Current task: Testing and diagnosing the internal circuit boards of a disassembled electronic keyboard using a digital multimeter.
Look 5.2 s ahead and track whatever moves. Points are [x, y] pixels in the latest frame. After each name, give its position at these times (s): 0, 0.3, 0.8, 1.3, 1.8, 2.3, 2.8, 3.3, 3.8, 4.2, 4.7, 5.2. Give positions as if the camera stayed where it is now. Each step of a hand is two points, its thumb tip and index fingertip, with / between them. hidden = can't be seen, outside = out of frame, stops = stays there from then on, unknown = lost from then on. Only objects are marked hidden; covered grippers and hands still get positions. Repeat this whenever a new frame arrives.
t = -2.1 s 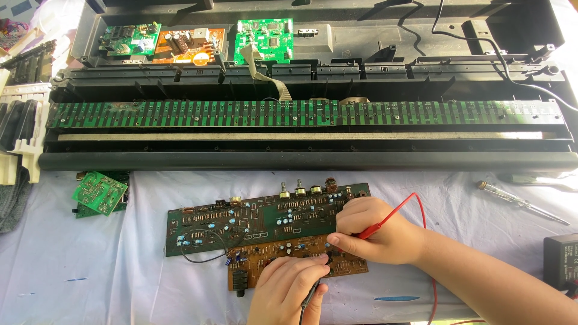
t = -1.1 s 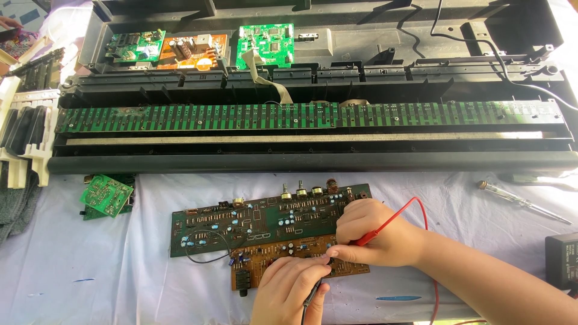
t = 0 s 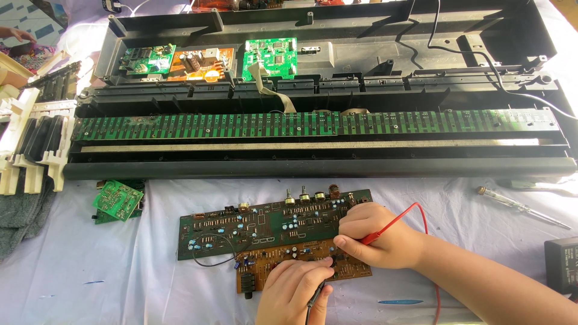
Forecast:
black multimeter probe: [316, 293] [316, 294] [317, 293] [315, 293] [316, 292] [316, 292] [316, 293] [312, 284] [302, 279] [311, 282] [313, 286] [312, 287]
left hand: [327, 283]/[330, 272] [327, 284]/[329, 273] [328, 284]/[330, 271] [327, 283]/[329, 272] [326, 283]/[330, 272] [326, 283]/[330, 272] [327, 284]/[331, 273] [324, 280]/[327, 270] [306, 275]/[314, 267] [320, 278]/[323, 265] [324, 279]/[329, 269] [323, 279]/[327, 270]

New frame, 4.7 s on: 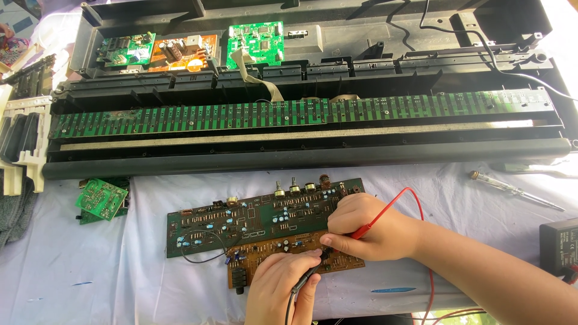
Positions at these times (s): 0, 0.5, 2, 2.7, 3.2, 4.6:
left hand: [314, 272]/[319, 261] [312, 272]/[318, 263] [314, 275]/[318, 272] [310, 274]/[318, 270] [319, 279]/[323, 273] [314, 273]/[320, 266]
right hand: [322, 239]/[355, 239] [323, 236]/[354, 238] [326, 228]/[353, 236] [323, 238]/[355, 238] [325, 232]/[356, 233] [324, 236]/[357, 238]

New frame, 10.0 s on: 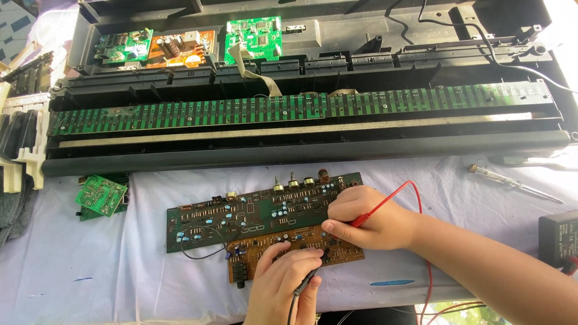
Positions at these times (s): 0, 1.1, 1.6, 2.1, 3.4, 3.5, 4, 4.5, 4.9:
black multimeter probe: [305, 281] [293, 267] [291, 269] [290, 269] [293, 271] stops
left hand: [315, 273]/[320, 267] [299, 260]/[307, 255] [296, 264]/[304, 260] [295, 264]/[300, 259] [299, 265]/[306, 259] stops
right hand: [325, 224]/[354, 228] [324, 227]/[345, 231] [323, 228]/[355, 229] [321, 236]/[352, 232] [320, 239]/[346, 237] stops

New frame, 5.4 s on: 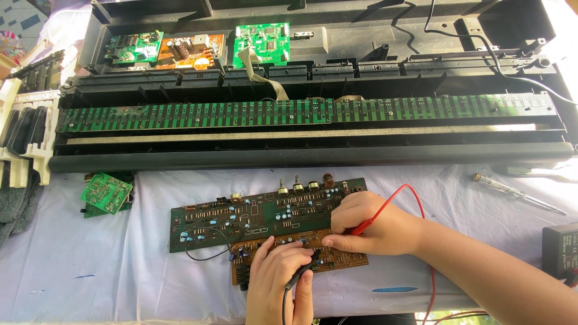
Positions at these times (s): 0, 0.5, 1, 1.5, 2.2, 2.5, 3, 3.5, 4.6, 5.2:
right hand: [324, 243]/[351, 240] [324, 244]/[350, 241] [326, 244]/[347, 242] [327, 242]/[343, 244] [326, 234]/[349, 236] [324, 239]/[346, 236] [324, 236]/[346, 234] [326, 233]/[344, 237] stops

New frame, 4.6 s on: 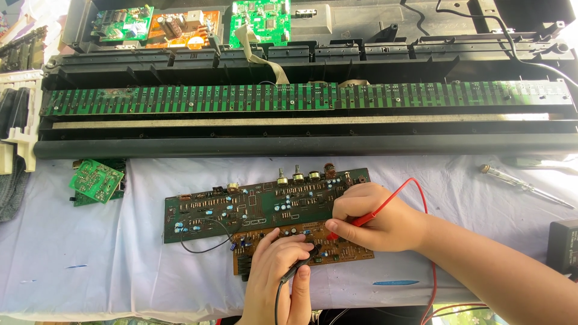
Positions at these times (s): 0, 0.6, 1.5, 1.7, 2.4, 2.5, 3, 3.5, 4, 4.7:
black multimeter probe: [294, 270] [293, 270] [294, 270] [296, 269] [298, 268] [298, 268] [294, 266] [297, 273] [300, 274] [305, 278]
left hand: [301, 266]/[307, 258] [299, 267]/[306, 259] [300, 263]/[306, 259] [302, 262]/[307, 258] [304, 264]/[307, 256] [304, 264]/[307, 256] [301, 260]/[307, 252] [304, 267]/[312, 261] [309, 268]/[314, 262] [313, 272]/[318, 265]
right hand: [328, 223]/[344, 232] [327, 223]/[345, 232] [326, 227]/[344, 233] [326, 228]/[343, 233] [325, 230]/[344, 235] [325, 230]/[344, 235] [331, 215]/[358, 225] [330, 219]/[352, 228] stops

